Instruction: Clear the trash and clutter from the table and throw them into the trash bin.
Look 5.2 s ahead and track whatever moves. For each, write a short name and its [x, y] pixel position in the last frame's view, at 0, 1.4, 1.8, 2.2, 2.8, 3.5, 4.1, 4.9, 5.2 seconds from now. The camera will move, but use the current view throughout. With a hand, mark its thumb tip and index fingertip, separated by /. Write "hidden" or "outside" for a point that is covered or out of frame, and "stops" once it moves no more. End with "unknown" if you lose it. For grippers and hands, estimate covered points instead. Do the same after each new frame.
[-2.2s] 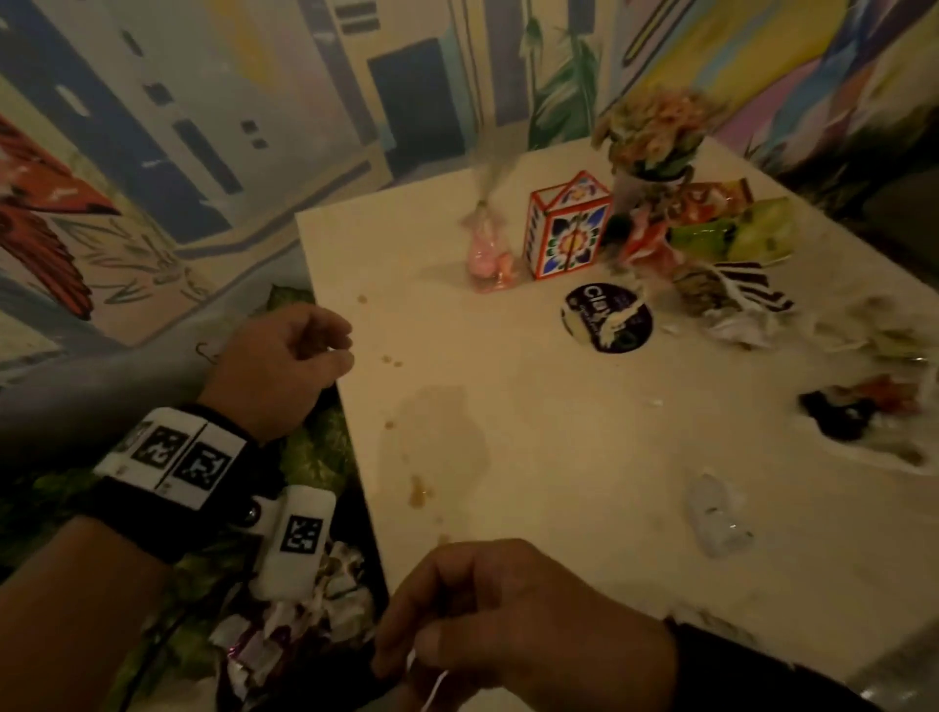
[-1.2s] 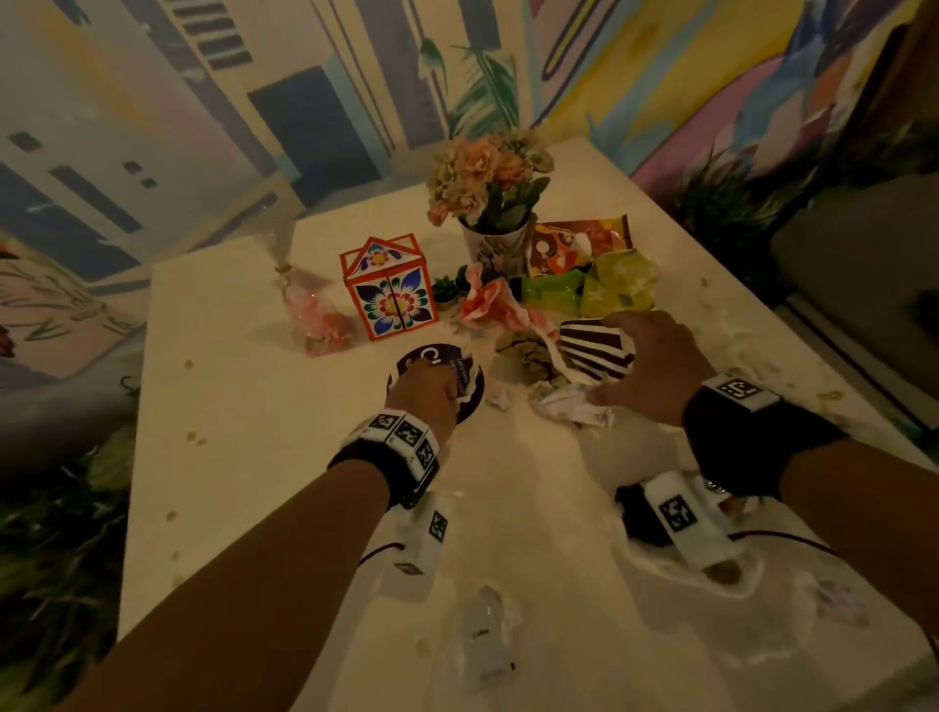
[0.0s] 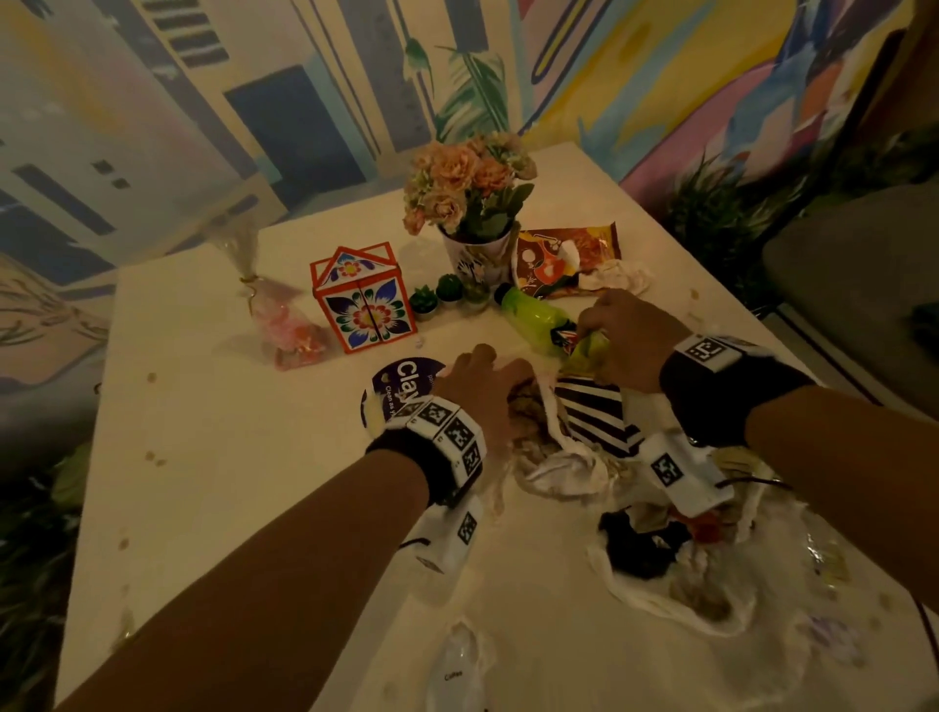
yellow-green floral wrapper: [587, 352] [602, 316] [407, 338] outside [129, 660] [186, 673] [137, 678] outside hidden
crumpled red-white wrapper with brown paper: [524, 408] [243, 390] outside outside [8, 693] [128, 685] [80, 699] outside hidden
left hand: [534, 433]/[528, 375] [286, 412]/[279, 366] outside outside [3, 708]/outside [139, 697]/[102, 681] outside/[48, 692] outside [268, 573]/[284, 505]
right hand: [593, 383]/[575, 342] [582, 318]/[577, 260] [351, 349]/[349, 288] outside [106, 668]/[150, 637] [182, 655]/[211, 649] [116, 686]/[178, 649] outside outside

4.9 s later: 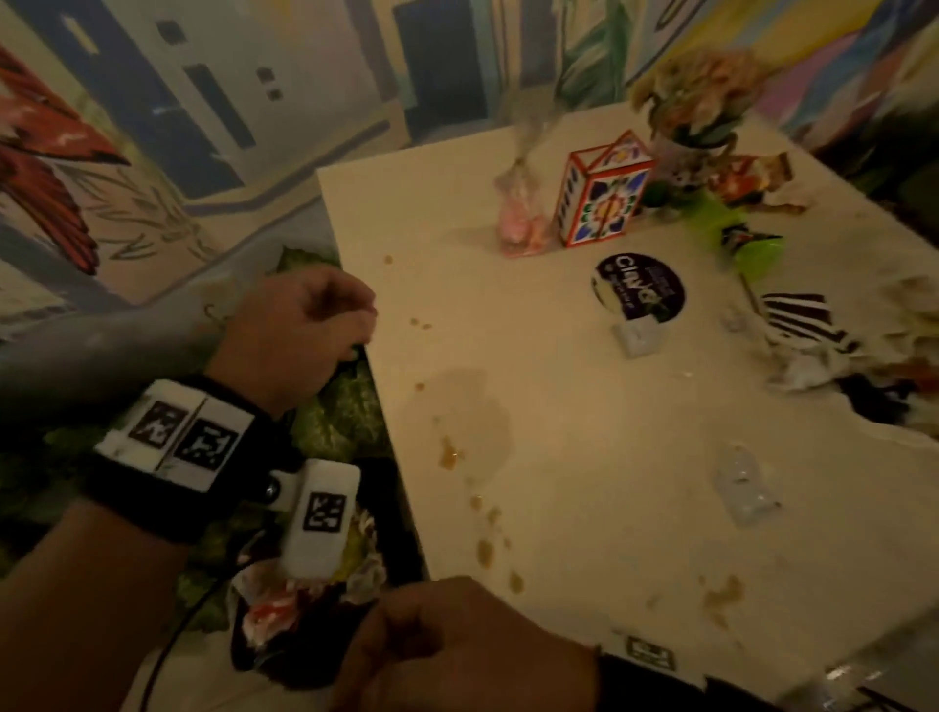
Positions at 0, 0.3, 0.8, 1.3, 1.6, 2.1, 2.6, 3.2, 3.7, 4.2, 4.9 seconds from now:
black-and-white striped paper with tissue: [803, 320] [803, 320] [803, 320] [777, 304] [756, 317] [777, 362] [755, 362] [767, 367] [747, 332] [761, 324] [684, 247]
black wrapper with tissue strip: [877, 399] [877, 399] [864, 396] [794, 392] [774, 381] [828, 392] [763, 431] [850, 333] [912, 343] [840, 461] outside
clear plastic sachet: [745, 486] [747, 485] [749, 484] [740, 426] hidden hidden hidden hidden hidden hidden hidden
small white sachet: [640, 336] [640, 336] [697, 355] hidden hidden hidden hidden hidden hidden hidden hidden
left hand: [369, 317]/[377, 308] [619, 383]/[609, 338] [777, 484]/[713, 355] [764, 465]/[749, 371] [731, 399]/[732, 388] [797, 401]/[789, 308] [753, 383]/[738, 314] [751, 371]/[727, 347] [743, 349]/[692, 320] [738, 338]/[720, 338] [681, 292]/[657, 294]
right hand: [373, 666]/[345, 677] [796, 531]/[800, 525] [881, 436]/[840, 311] [829, 416]/[770, 318] [798, 388]/[769, 330] [858, 380]/[856, 357] [802, 449]/[775, 402] [864, 359]/[865, 350] [923, 363]/[915, 359] [874, 450]/[879, 452] outside

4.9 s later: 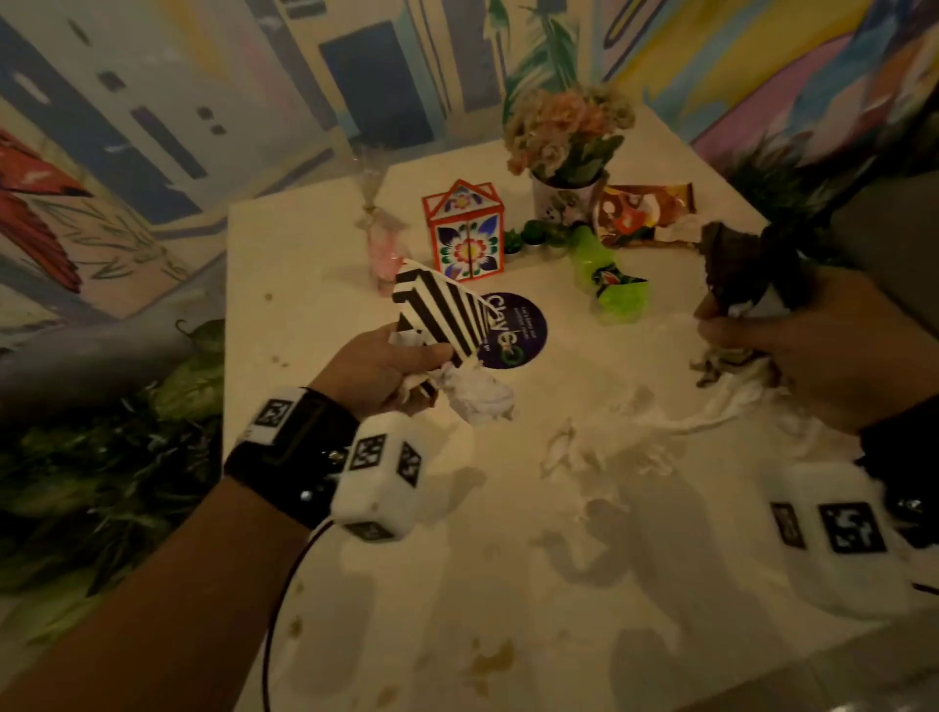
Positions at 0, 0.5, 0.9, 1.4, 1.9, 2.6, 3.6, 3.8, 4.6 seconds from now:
black-and-white striped paper with tissue: [442, 314] [72, 425] [148, 507] [194, 558] [223, 563] [201, 562] [191, 563] stops
black wrapper with tissue strip: [751, 273] [182, 363] [139, 526] [235, 519] [258, 544] [239, 534] hidden hidden hidden
left hand: [456, 355]/[448, 353] [75, 454]/[80, 456] unknown
right hand: [702, 323]/[707, 308] [184, 421]/[165, 412] [119, 553]/[112, 553] [225, 540]/[236, 531] [260, 556]/[274, 522] [221, 595]/[247, 530] outside outside [737, 389]/[735, 369]

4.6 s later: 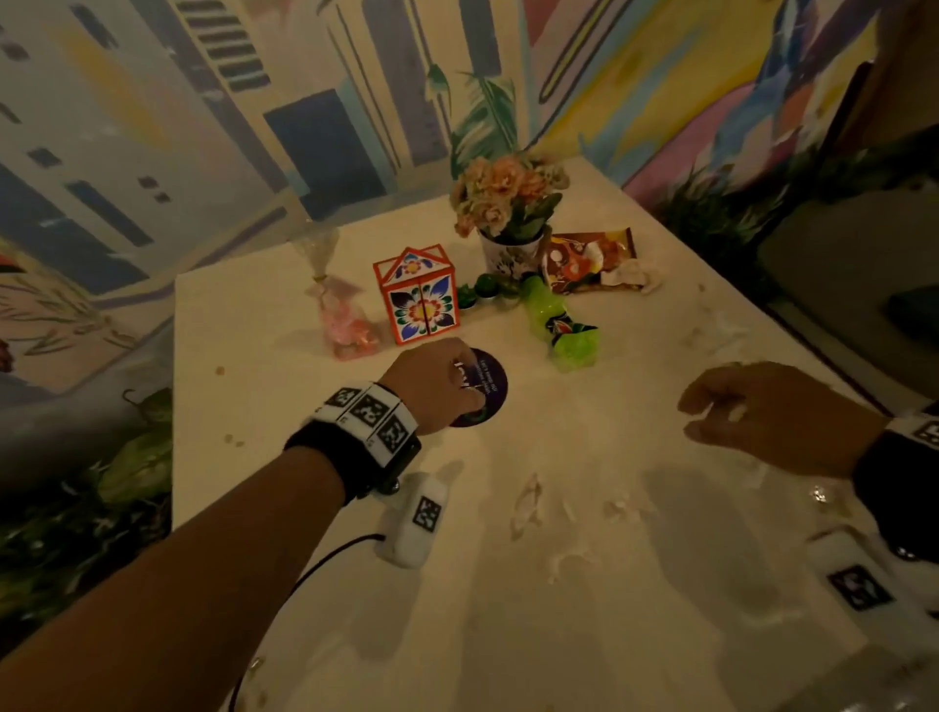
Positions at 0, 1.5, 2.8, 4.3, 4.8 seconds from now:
green plastic bottle: [559, 324] [494, 375] outside outside outside
foil wrappers with tissue shreds: hidden [758, 342] [175, 653] [154, 672] outside
left hand: [482, 394]/[473, 364] [502, 408]/[496, 364] outside outside outside
right hand: [686, 440]/[682, 421] [761, 319]/[742, 288] [169, 636]/[171, 626] [128, 707]/[162, 650] outside

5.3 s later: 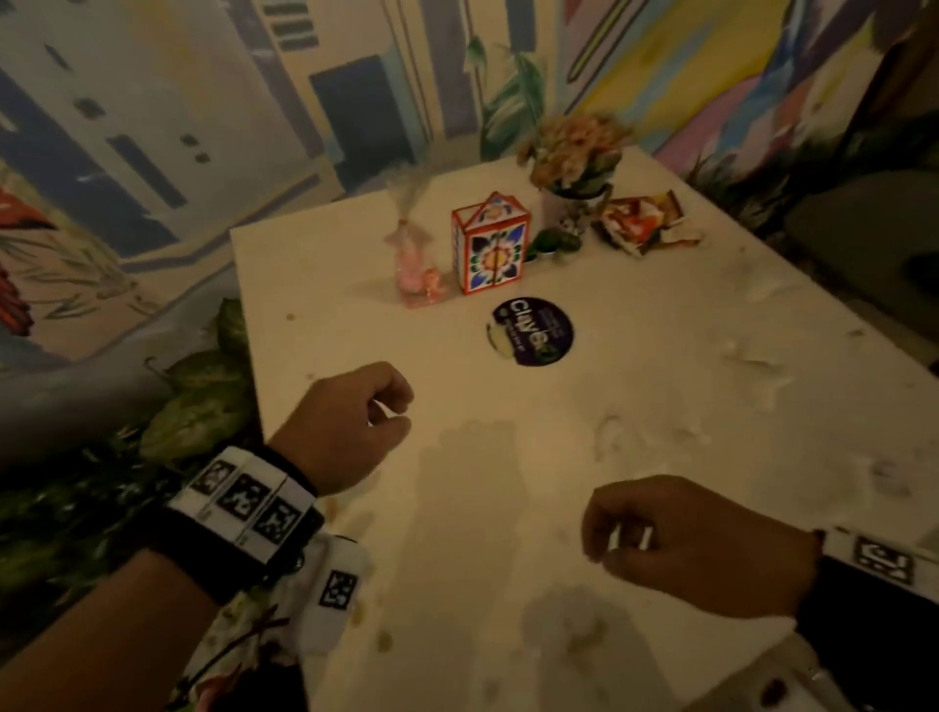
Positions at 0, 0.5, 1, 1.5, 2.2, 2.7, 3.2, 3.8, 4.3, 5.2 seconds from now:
small tissue scraps: [612, 435] [612, 435] [676, 438] [694, 449] [661, 392] hidden hidden hidden hidden hidden
thin white tissue piece: [877, 474] [877, 474] [841, 490] [821, 486] [777, 461] [779, 465] hidden hidden hidden hidden
twisted tissue strip: [760, 374] [760, 374] [760, 374] [760, 374] [761, 377] [776, 362] hidden hidden hidden hidden
crumpled stained napkin: [681, 233] [681, 233] [681, 233] [681, 233] [681, 233] [681, 233] [681, 233] [681, 233] [677, 230] [639, 280]
left hand: [406, 422]/[409, 407] [638, 491]/[606, 389] [664, 497]/[673, 404] [696, 438]/[703, 441] [664, 389]/[685, 382] [801, 463]/[744, 414] [718, 425]/[740, 418] [655, 406]/[665, 392] [567, 340]/[578, 332] [562, 313]/[547, 288]
right hand: [593, 557]/[587, 562] [881, 509]/[862, 441] [843, 535]/[824, 452] [832, 507]/[812, 443] [776, 407]/[748, 345] [792, 361]/[789, 356] [757, 281]/[768, 259] [753, 289]/[750, 281] [690, 232]/[694, 210] [652, 277]/[640, 253]

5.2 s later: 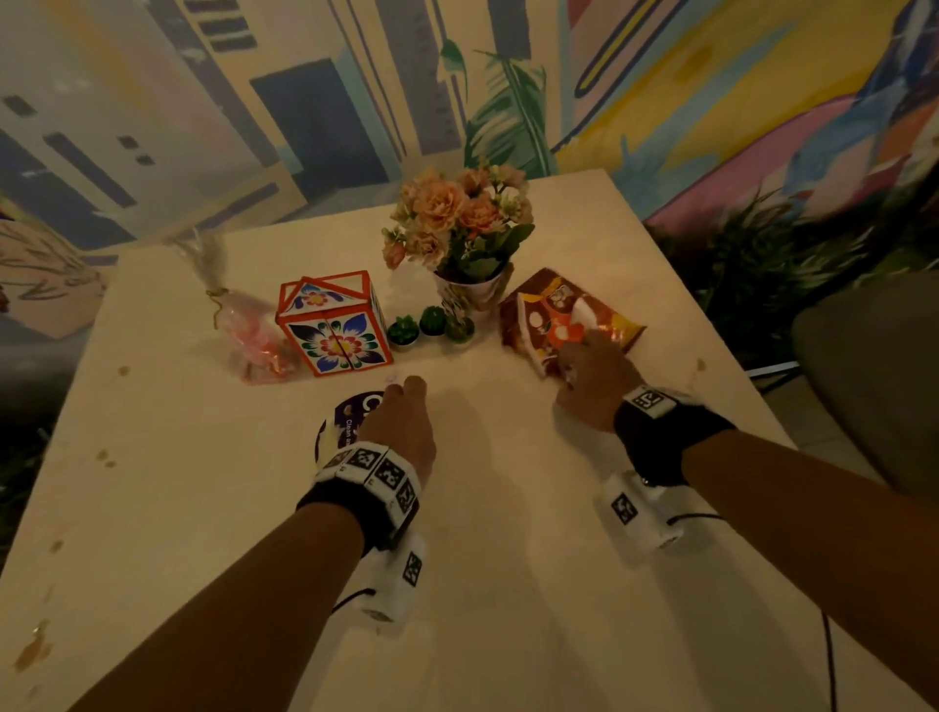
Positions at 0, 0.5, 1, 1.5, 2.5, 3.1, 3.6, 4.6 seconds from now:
Cheezy snack bag: [577, 316] [567, 346] [587, 397] [579, 411] [617, 427] [647, 431] [778, 486] hidden
small orange-and-white wrapper: [546, 333] [523, 350] [554, 389] [561, 415] [596, 472] [525, 393] [552, 371] hidden
crumpled stained napkin: [568, 376] [586, 423] [663, 368] [617, 399] [655, 429] [703, 419] [895, 509] hidden
left hand: [418, 425]/[416, 384] [561, 354]/[495, 356] [515, 397]/[512, 403] [579, 432]/[515, 405] [578, 474]/[582, 419] [514, 401]/[502, 385] [567, 373]/[515, 360] unknown
right hand: [558, 389]/[559, 349] [578, 460]/[590, 398] [656, 378]/[649, 373] [590, 428]/[612, 410] [631, 462]/[620, 426] [671, 445]/[673, 412] [817, 511]/[827, 443] unknown

